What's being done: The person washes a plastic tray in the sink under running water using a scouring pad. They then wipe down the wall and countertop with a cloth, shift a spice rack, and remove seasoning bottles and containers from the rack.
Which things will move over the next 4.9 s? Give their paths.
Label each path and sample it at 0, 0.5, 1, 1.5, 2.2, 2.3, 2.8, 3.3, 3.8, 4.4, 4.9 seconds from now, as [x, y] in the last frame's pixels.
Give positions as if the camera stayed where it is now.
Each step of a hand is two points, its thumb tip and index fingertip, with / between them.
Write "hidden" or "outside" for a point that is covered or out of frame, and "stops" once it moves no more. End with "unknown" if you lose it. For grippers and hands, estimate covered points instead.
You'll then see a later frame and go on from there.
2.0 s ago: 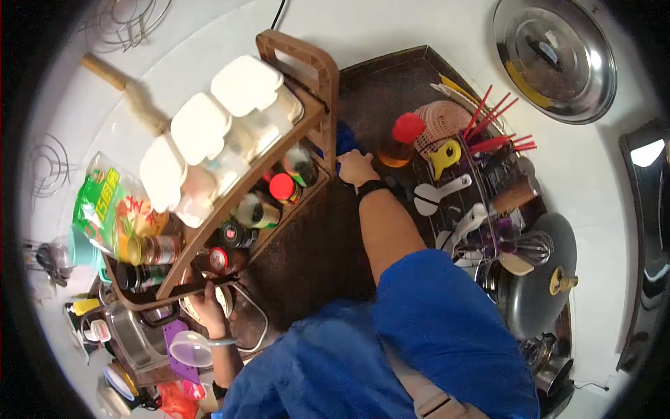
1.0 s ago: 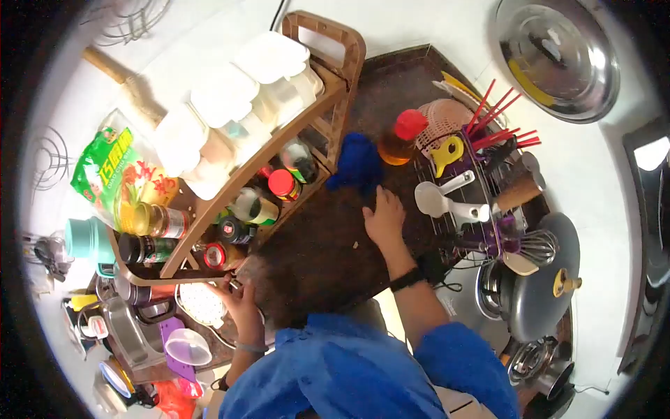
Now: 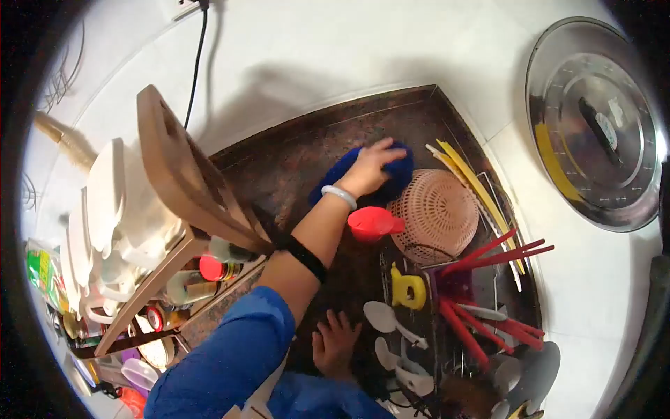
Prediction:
blue cloth: [366, 174] [326, 171] [295, 279] [217, 372] [196, 385] [196, 385] [196, 385] [196, 385] [196, 385] [196, 385] [201, 363]
brown two-tier spice rack: [173, 257] [173, 257] [173, 257] [173, 257] [160, 266] [150, 274] [146, 283] [137, 296] [148, 278] stops
large bottle with green cap and green-yellow label: [191, 286] [191, 286] [191, 286] [191, 286] [181, 295] [177, 297] [246, 351] [240, 358] stops
small jar with plain red lid and yellow label: [217, 268] [217, 268] [217, 268] [217, 268] [217, 268] [217, 268] [217, 268] [217, 268] [211, 296] [274, 320] [274, 320]
dark jar with black lid: [170, 300] [170, 300] [170, 300] [170, 300] [170, 300] [170, 300] [170, 300] [170, 300] [166, 304] [186, 311] [182, 396]
left hand: [389, 176]/[401, 151] [333, 183]/[328, 162] [304, 301]/[303, 277] [230, 385]/[229, 369] [135, 346]/[122, 338] [132, 348]/[120, 341] [132, 343]/[119, 336] [136, 348]/[111, 341] [164, 325]/[146, 306] [187, 334]/[159, 315] [188, 413]/[160, 396]
right hand: [315, 334]/[320, 325] [311, 332]/[316, 324] [313, 331]/[321, 321] [291, 336]/[299, 330] [149, 305]/[152, 285] [153, 316]/[152, 298] [222, 367]/[224, 354] [226, 330]/[210, 305] [209, 312]/[194, 287] [269, 345]/[272, 337] [208, 369]/[201, 358]

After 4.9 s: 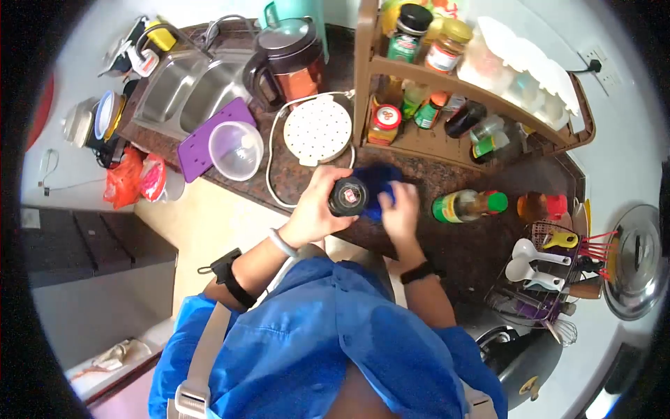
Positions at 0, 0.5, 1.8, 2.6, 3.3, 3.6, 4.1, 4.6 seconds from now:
blue cloth: [377, 186] [376, 198] [400, 184] [405, 176] [464, 191] [436, 175] [435, 180] [435, 180]
large bottle with green cap and green-yellow label: [466, 205] [466, 205] [525, 231] stops
dark jar with black lid: [349, 196] [369, 199] [483, 231] [482, 229] [482, 229] [482, 229] [487, 245] [495, 252]
bottle with yellow cap and green label: [489, 146] [489, 146] [489, 146] [480, 155] [402, 204] [419, 195] [482, 216] [513, 247]
left hand: [352, 217]/[349, 173] [379, 220]/[381, 188] [481, 247]/[491, 215] [505, 178]/[512, 151] [424, 227]/[436, 207] [447, 236]/[460, 191] [493, 237]/[505, 211] [514, 262]/[531, 230]
right hand: [382, 196]/[391, 182] [374, 208]/[385, 193] [515, 225]/[537, 229] [398, 222]/[406, 199] [464, 206]/[463, 199] [404, 197]/[410, 179] [485, 254]/[491, 241] [475, 266]/[482, 263]

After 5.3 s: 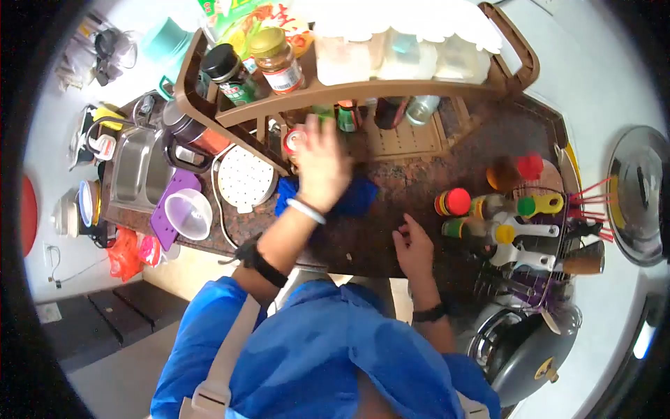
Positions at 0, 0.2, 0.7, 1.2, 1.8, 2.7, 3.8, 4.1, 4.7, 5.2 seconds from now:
blue cloth: [340, 199] [340, 199] [323, 216] [347, 221] [337, 205] [356, 224] [354, 214] stops
chili sauce jar with red and white lid: [297, 142] [294, 144] [327, 166] [338, 195] [340, 185] [364, 176] [442, 239] stops
slim bottle with orange neck and green cap: [347, 116] [347, 116] [347, 116] [347, 116] [347, 116] [347, 116] [358, 118] [383, 132] [491, 166] [491, 171]
left hand: [345, 157]/[331, 118] [312, 153]/[305, 123] [331, 183]/[328, 143] [346, 208]/[329, 158] [350, 197]/[333, 156] [374, 198]/[365, 161] [364, 88]/[351, 82] [393, 138]/[389, 116] [493, 179]/[496, 158] [422, 97]/[394, 90]
right hand: [396, 233]/[406, 215] [383, 233]/[393, 212] [335, 212]/[342, 192] [363, 216]/[368, 216] [341, 186]/[348, 179] [353, 221]/[366, 211] [367, 234]/[370, 215] [364, 240]/[366, 222] [363, 239]/[365, 214] [363, 242]/[363, 222]

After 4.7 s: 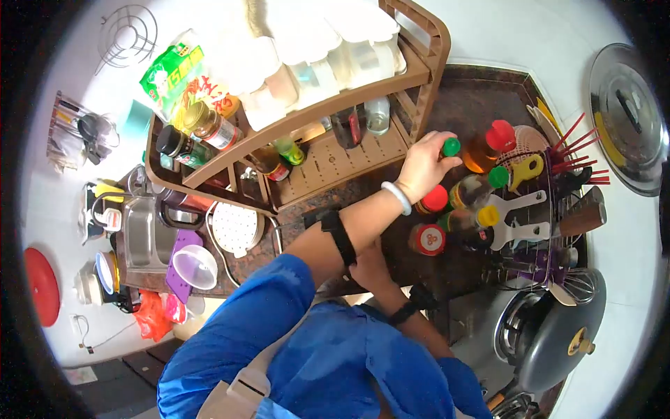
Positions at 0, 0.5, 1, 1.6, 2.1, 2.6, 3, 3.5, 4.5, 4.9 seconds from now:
blue cloth: [337, 236] [337, 236] [342, 246] [416, 215] [420, 168] [408, 215] [405, 202] [420, 220] [301, 221] [319, 235]
dark sauce bottle with black cap: [347, 127] [350, 129] [378, 163] [411, 164] [410, 170] [408, 176] [406, 177] [400, 180] [404, 188] [404, 188]
left hand: [456, 164]/[452, 141] [362, 109]/[337, 111] [390, 186]/[375, 146] [411, 196]/[411, 149] [407, 189]/[402, 170] [411, 193]/[398, 163] [399, 186]/[393, 175] [408, 202]/[392, 170] [284, 211]/[291, 213] [314, 268]/[319, 256]
right hand: [350, 258]/[345, 234] [352, 260]/[346, 242] [351, 261]/[347, 241] [412, 229]/[441, 216] [416, 210]/[415, 183] [425, 210]/[456, 201] [395, 177]/[433, 164] [402, 223]/[430, 209] [338, 138]/[360, 121] [356, 61]/[371, 55]

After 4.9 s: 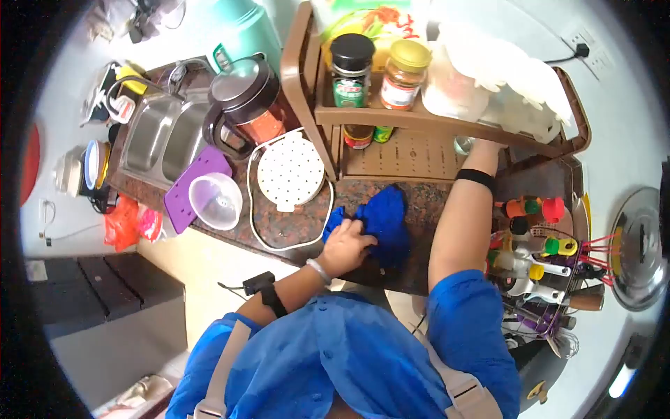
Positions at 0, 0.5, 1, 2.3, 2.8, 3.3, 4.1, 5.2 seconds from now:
blue cloth: [379, 222] [372, 227] [372, 227] [372, 227] [372, 227] [362, 235] [398, 230] [393, 151]
clear glass bottle: [465, 145] [473, 162] [479, 193] [486, 199] stops
brown sauce bottle with yellow cap and red label: [358, 135] [358, 135] [363, 128] [468, 241] [456, 241] stops
small green bottle with gold cap: [383, 133] [383, 133] [383, 133] [383, 133] [395, 129] [431, 205] [371, 246] hidden
left hand: [363, 252]/[374, 243] [383, 163]/[360, 124] [374, 127]/[365, 116] [463, 253]/[477, 226] [409, 126]/[401, 115] [437, 218]/[440, 195] [374, 259]/[379, 237] [421, 277]/[433, 261]
right hand: [495, 91]/[506, 93] [488, 148]/[501, 145] [506, 180]/[518, 172] [516, 238]/[527, 222] [503, 271]/[514, 258] [375, 251]/[383, 238] [401, 225]/[411, 215] [382, 179]/[400, 152]

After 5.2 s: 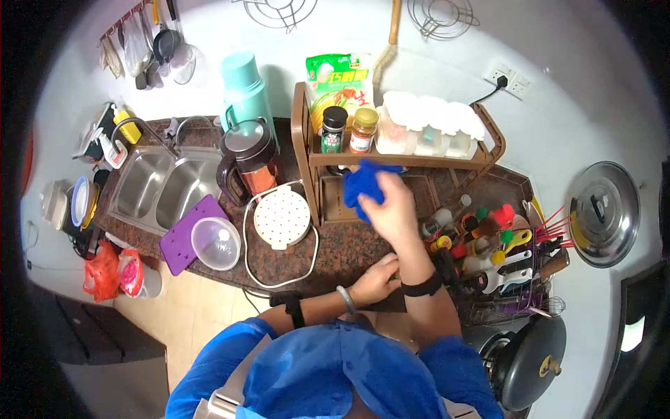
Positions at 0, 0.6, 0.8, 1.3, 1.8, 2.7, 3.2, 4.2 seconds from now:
blue cloth: [366, 186] [319, 264] stops
spice shaker with black lid and green label: [333, 129] [333, 129] [333, 129] [343, 130] [370, 103] [457, 298] [465, 298] hidden
glass jar with gold lid and white label: [362, 130] [362, 130] [363, 131] [366, 132] [392, 120] hidden hidden hidden
green and yellow starch bag: [339, 86] [339, 86] [339, 86] [336, 85] [342, 55] [432, 255] [441, 294] hidden
left hand: [402, 280]/[409, 264] [359, 239]/[358, 217] [313, 182]/[303, 160] [316, 79]/[296, 71] [322, 42]/[309, 48] [412, 236]/[417, 232] [424, 290]/[427, 283] [399, 176]/[386, 145]
right hand: [364, 196]/[373, 177] [372, 126]/[377, 98] [337, 138]/[331, 99] [347, 137]/[344, 109] [384, 114]/[389, 84] [456, 308]/[470, 297] [464, 300]/[480, 292] [469, 294]/[481, 287]

